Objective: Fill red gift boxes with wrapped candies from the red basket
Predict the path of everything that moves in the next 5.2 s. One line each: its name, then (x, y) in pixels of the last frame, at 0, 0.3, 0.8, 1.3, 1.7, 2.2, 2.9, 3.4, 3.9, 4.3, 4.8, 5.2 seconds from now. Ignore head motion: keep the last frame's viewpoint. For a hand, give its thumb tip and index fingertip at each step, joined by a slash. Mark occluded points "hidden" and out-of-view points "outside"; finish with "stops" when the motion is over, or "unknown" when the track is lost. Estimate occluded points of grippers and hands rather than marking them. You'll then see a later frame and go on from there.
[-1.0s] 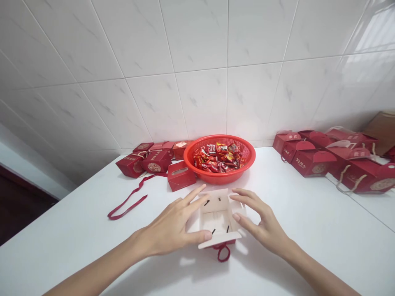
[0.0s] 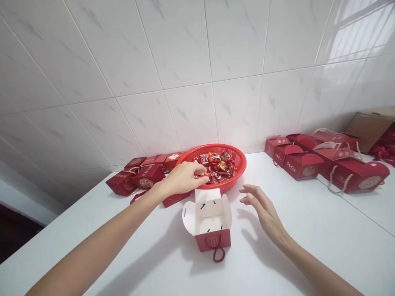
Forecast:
red snack packet with yellow biscuit picture: hidden (222, 163) (226, 157) (254, 199) (253, 198) (252, 199) (251, 200) (252, 199) (254, 197) (258, 202) (264, 199) (263, 201)
dark red snack packet with round emblems: hidden hidden hidden hidden hidden hidden (222, 161) (218, 156) (240, 167) (244, 182) (252, 185) (250, 187)
left hand: (206, 178)/(207, 177) (217, 164)/(216, 165) (227, 159)/(223, 160) (249, 199)/(248, 198) (206, 156)/(208, 156) (213, 167)/(220, 163) (225, 166)/(216, 167) (222, 156)/(210, 160) (242, 165)/(223, 168) (247, 173)/(227, 174) (240, 164)/(239, 172) (212, 174)/(217, 171)
right hand: (249, 192)/(241, 190) (238, 205)/(234, 204) (242, 202)/(238, 198) (251, 193)/(244, 199) (248, 194)/(246, 203) (246, 195)/(245, 204) (244, 196)/(245, 205) (247, 193)/(246, 202) (252, 192)/(245, 191) (253, 193)/(246, 192) (255, 191)/(252, 194) (254, 193)/(252, 196)

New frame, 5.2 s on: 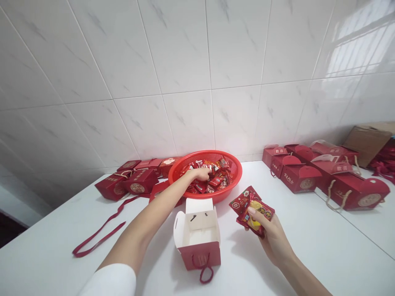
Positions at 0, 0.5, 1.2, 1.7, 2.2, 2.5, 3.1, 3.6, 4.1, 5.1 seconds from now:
red gift box with square cream label: (200, 239) (200, 239) (200, 239) (200, 239) (200, 239) (202, 243) (201, 248) (200, 250) (201, 251) (205, 257)
red snack packet with yellow biscuit picture: (257, 217) (255, 218) (255, 218) (254, 222) (249, 229) (227, 223) (183, 249) (184, 253) (184, 253) hidden
dark red snack packet with round emblems: (244, 201) (243, 203) (242, 203) (240, 204) (236, 207) (212, 209) hidden hidden hidden hidden
small red and white candy: hidden hidden (209, 178) (211, 172) (202, 210) (192, 248) hidden hidden hidden hidden
left hand: (207, 182)/(213, 180) (203, 182)/(207, 176) (206, 181)/(210, 181) (212, 174)/(212, 174) (188, 224)/(202, 212) (183, 251)/(192, 223) (183, 274)/(187, 216) (184, 276)/(191, 215) (175, 252)/(183, 216) (188, 272)/(197, 237)
right hand: (248, 208)/(246, 210) (246, 209)/(244, 209) (245, 210)/(242, 207) (245, 212)/(241, 207) (241, 216)/(237, 204) (220, 213)/(219, 199) (187, 223)/(192, 202) (213, 232)/(210, 215) (224, 239)/(218, 228) (217, 245)/(208, 233)

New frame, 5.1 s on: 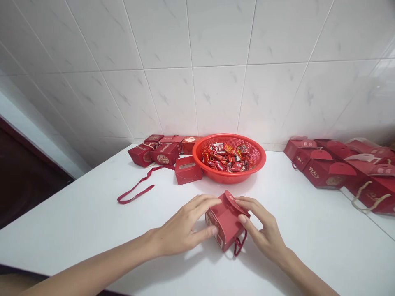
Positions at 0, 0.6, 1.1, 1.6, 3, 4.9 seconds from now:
red gift box with square cream label: (227, 220) (217, 211) (211, 217) (207, 208) (203, 215) outside
left hand: (216, 227)/(223, 204) (220, 233)/(224, 204) (215, 216)/(215, 195) (211, 204)/(210, 187) (195, 209)/(208, 186) (198, 201)/(201, 197)

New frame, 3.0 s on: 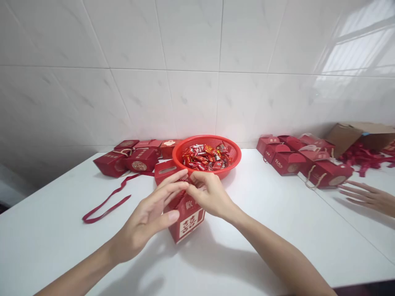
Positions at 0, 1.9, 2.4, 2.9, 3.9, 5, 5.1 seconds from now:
red gift box with square cream label: (186, 214) (335, 175) hidden hidden hidden (329, 174) (329, 174)
red gift box with round gold emblem: (142, 161) (142, 161) (142, 161) (142, 161) hidden (211, 221) (210, 220)
left hand: (179, 209)/(190, 187) (182, 204)/(185, 199) (184, 206)/(187, 203) (186, 215)/(191, 213) unknown
right hand: (188, 187)/(193, 193) (324, 167)/(346, 169) unknown

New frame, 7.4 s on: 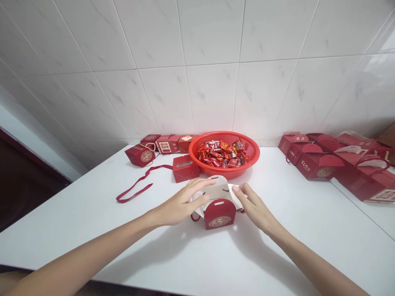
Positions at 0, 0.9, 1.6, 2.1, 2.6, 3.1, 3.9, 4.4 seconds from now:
red gift box with round gold emblem: (217, 206) (221, 198) stops
red snack packet with orange circle: hidden hidden hidden hidden (224, 145) (252, 164) (255, 180) (254, 181)
left hand: (210, 199)/(219, 182) (212, 203)/(212, 178) (218, 155)/(225, 146) (223, 151)/(225, 145) (229, 143)/(226, 144) (248, 168)/(260, 164) (229, 149)/(228, 147) (231, 144)/(228, 145)
right hand: (232, 188)/(237, 198) (231, 207)/(228, 177) (249, 182)/(243, 181) (240, 187)/(235, 187) (241, 187)/(237, 188) (269, 171)/(249, 172) (253, 179)/(252, 181) (252, 179)/(251, 181)

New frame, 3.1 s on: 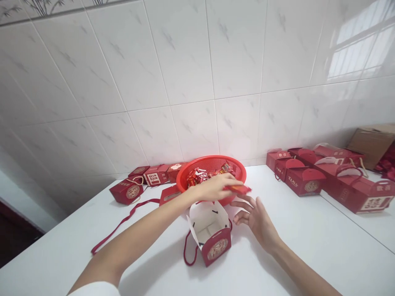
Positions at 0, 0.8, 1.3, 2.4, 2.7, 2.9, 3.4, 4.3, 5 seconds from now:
red snack packet with orange circle: (238, 189) (245, 207) (244, 207) (249, 203) (248, 206) (246, 207) (247, 207) (248, 210) (248, 210)
yellow and red wrapped candy: hidden hidden (218, 175) (238, 176) hidden hidden hidden hidden hidden
red candy packet with white logo: hidden hidden hidden hidden hidden (226, 176) (226, 172) (248, 202) (249, 203)
left hand: (234, 194)/(246, 188) (219, 173)/(218, 171) (219, 169)/(218, 169) (236, 175)/(239, 171) (214, 171)/(218, 172) (222, 182)/(227, 178) (229, 172)/(224, 172) unknown
right hand: (253, 196)/(237, 199) (241, 206)/(242, 208) (240, 205)/(241, 208) (249, 196)/(245, 192) (246, 199)/(242, 199) (243, 201)/(240, 201) (244, 200)/(241, 201) (249, 195)/(248, 204) (247, 196)/(248, 205)

